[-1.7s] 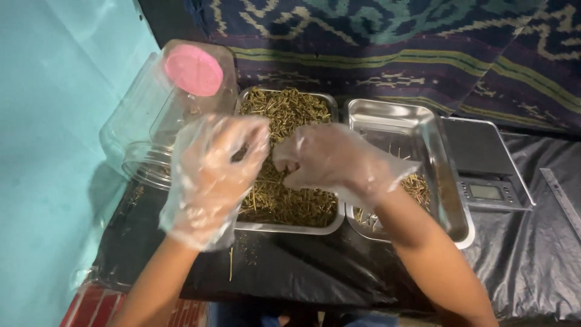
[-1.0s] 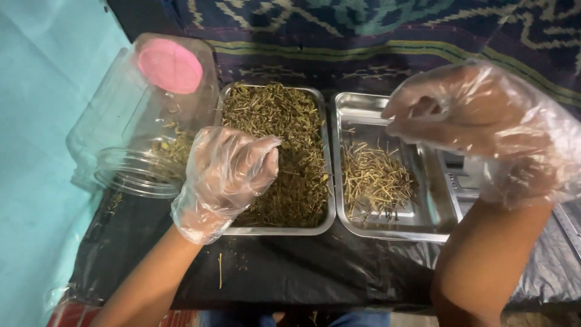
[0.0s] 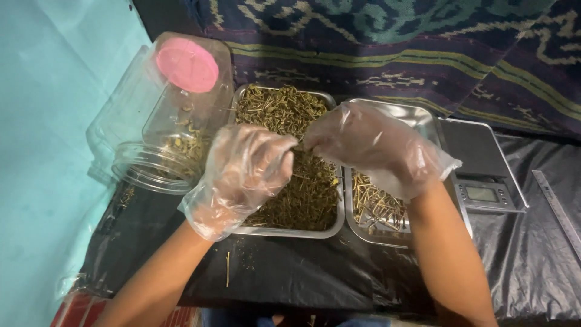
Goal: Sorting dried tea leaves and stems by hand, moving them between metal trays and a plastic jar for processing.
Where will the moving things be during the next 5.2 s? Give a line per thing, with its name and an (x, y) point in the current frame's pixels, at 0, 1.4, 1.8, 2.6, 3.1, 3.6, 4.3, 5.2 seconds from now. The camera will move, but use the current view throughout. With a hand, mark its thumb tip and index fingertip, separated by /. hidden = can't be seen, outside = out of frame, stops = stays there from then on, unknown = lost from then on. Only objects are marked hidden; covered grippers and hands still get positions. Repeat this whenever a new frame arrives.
small yellow-green tea leaf: hidden hidden hidden (304, 154) (288, 159) (177, 198) hidden hidden
left hand: (293, 150)/(292, 142) (164, 201)/(163, 197) (227, 184)/(230, 185) (308, 165)/(297, 158) (288, 168)/(290, 162) (199, 203)/(200, 206) (267, 154)/(268, 161) (280, 140)/(289, 140)
right hand: (310, 162)/(295, 150) (317, 139)/(305, 133) (312, 137)/(306, 144) (308, 149)/(321, 161) (346, 140)/(350, 160) (400, 104)/(389, 109) (357, 161)/(331, 148) (313, 176)/(288, 146)

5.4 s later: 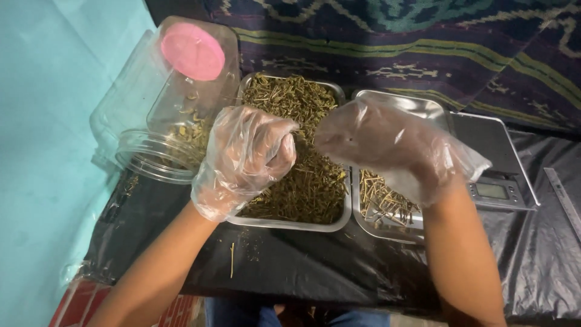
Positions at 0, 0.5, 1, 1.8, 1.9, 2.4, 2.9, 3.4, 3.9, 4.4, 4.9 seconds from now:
small yellow-green tea leaf: hidden hidden (312, 144) (229, 177) (170, 187) hidden hidden hidden hidden hidden hidden
left hand: (275, 131)/(294, 128) (265, 135)/(293, 126) (306, 143)/(297, 145) (215, 173)/(207, 177) (150, 183)/(147, 188) (143, 197)/(172, 183) (283, 105)/(283, 108) (290, 132)/(279, 132) (295, 154)/(286, 148) (161, 171)/(160, 157) (219, 147)/(232, 147)
right hand: (392, 177)/(328, 113) (420, 177)/(337, 132) (317, 133)/(319, 144) (382, 82)/(373, 83) (395, 73)/(391, 76) (384, 95)/(376, 95) (296, 142)/(301, 144) (294, 132)/(286, 129) (317, 126)/(304, 114) (380, 103)/(370, 103) (336, 180)/(313, 141)

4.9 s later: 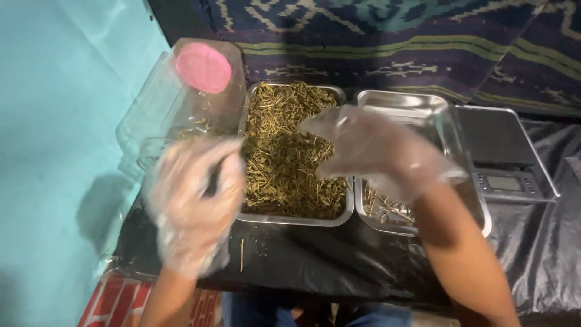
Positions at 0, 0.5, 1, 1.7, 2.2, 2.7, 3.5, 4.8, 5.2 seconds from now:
left hand: (223, 149)/(234, 149) (264, 122)/(280, 124) (260, 120)/(272, 128) (269, 136)/(283, 124) (263, 137)/(279, 121) (271, 136)/(281, 124) (272, 137)/(286, 126) (270, 139)/(289, 121) (275, 142)/(289, 125)
right hand: (336, 177)/(313, 142) (287, 169)/(295, 156) (310, 163)/(317, 167) (308, 149)/(291, 145) (387, 112)/(353, 105) (314, 159)/(305, 149) (410, 175)/(312, 125) (322, 153)/(314, 144) (408, 157)/(323, 141)

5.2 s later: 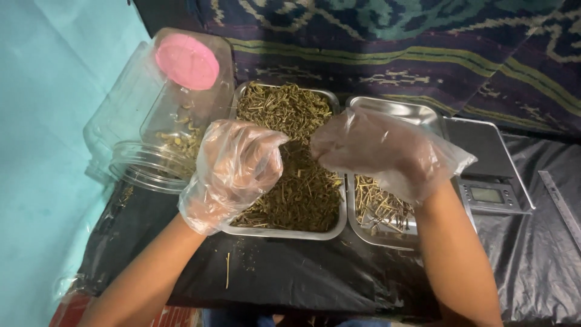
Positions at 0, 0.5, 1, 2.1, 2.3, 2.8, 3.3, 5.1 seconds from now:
left hand: (269, 151)/(287, 134) (283, 156)/(293, 150) (302, 155)/(288, 154) (279, 135)/(256, 124) (277, 137)/(256, 131) (283, 142)/(282, 139) (277, 140)/(280, 135) (271, 134)/(270, 156)
right hand: (425, 183)/(334, 161) (423, 162)/(329, 164) (392, 138)/(325, 144) (401, 145)/(415, 116) (319, 158)/(311, 128) (373, 142)/(381, 153) (308, 169)/(309, 171) (332, 134)/(323, 121)

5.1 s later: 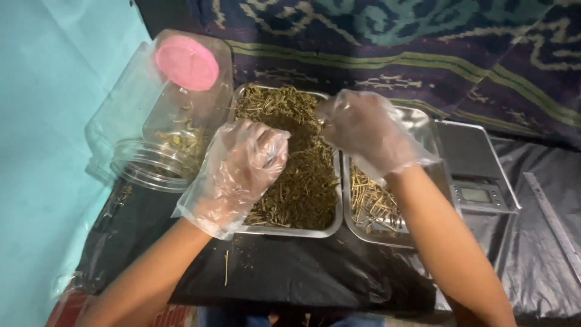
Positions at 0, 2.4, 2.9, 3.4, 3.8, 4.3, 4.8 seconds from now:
left hand: (272, 134)/(271, 155) (184, 196)/(184, 194) (283, 162)/(288, 146) (282, 131)/(273, 135) (269, 126)/(280, 129) (266, 134)/(278, 122) (267, 135)/(283, 127)
right hand: (330, 136)/(322, 122) (405, 106)/(411, 103) (373, 162)/(337, 136) (291, 202)/(291, 141) (292, 150)/(285, 131) (341, 165)/(329, 161) (340, 143)/(345, 139)

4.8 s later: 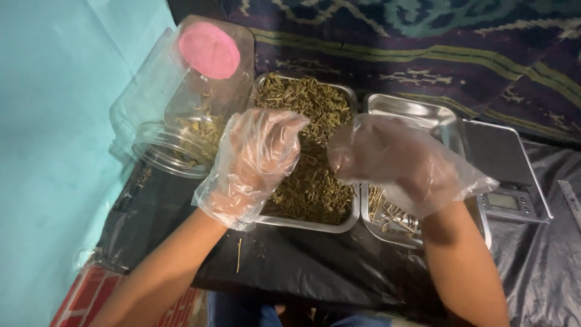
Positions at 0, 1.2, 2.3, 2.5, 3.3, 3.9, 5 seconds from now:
thin dried tea stem: hidden (335, 163) (335, 149) (353, 138) hidden hidden hidden
left hand: (285, 128)/(302, 120) (337, 178)/(326, 157) (310, 150)/(318, 138) (275, 198)/(304, 180) (177, 164)/(177, 179) (312, 110)/(321, 111) (308, 140)/(300, 140)
right hand: (358, 140)/(364, 136) (475, 168)/(365, 131) (497, 183)/(355, 149) (489, 172)/(386, 141) (317, 151)/(308, 132) (313, 141)/(308, 137) (311, 161)/(318, 157)

